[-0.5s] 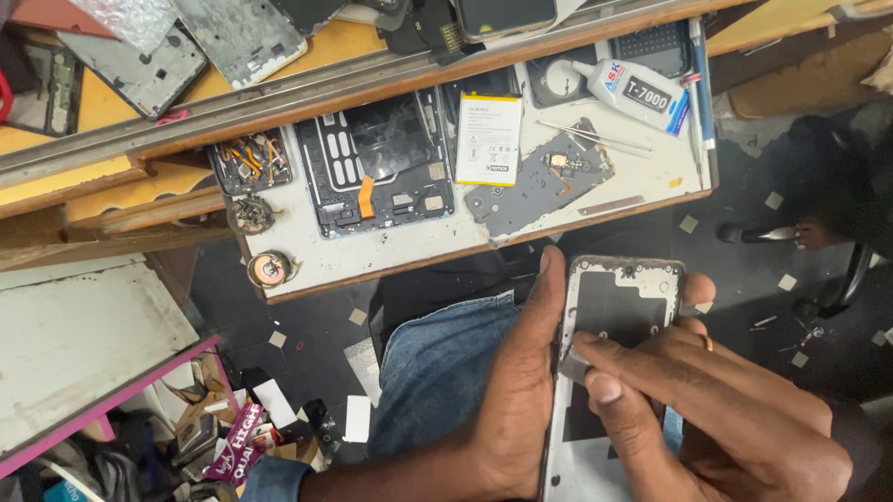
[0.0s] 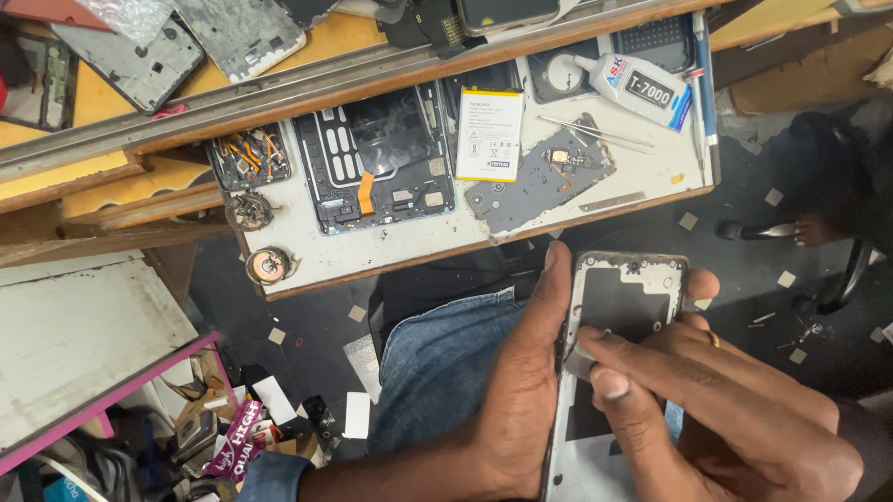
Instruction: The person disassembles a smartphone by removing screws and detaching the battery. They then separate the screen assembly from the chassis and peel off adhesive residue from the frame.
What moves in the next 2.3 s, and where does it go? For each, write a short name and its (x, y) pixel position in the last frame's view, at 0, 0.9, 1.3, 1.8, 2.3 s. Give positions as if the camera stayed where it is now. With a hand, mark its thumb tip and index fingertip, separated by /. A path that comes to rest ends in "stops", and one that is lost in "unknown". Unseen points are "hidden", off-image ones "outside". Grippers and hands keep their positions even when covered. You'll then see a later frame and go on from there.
smartphone chassis frame: (614, 390) (611, 394) (605, 394) (607, 382) (608, 372)
small metal scraper blade: (578, 363) (575, 369) (568, 370) (568, 382) (565, 381)
left hand: (540, 251)/(669, 266) (547, 254)/(668, 302) (541, 256)/(651, 273) (535, 241)/(654, 285) (529, 229)/(658, 248)
right hand: (602, 364)/(612, 334) (594, 373)/(604, 335) (586, 375)/(593, 339) (591, 382)/(593, 348) (587, 377)/(596, 347)

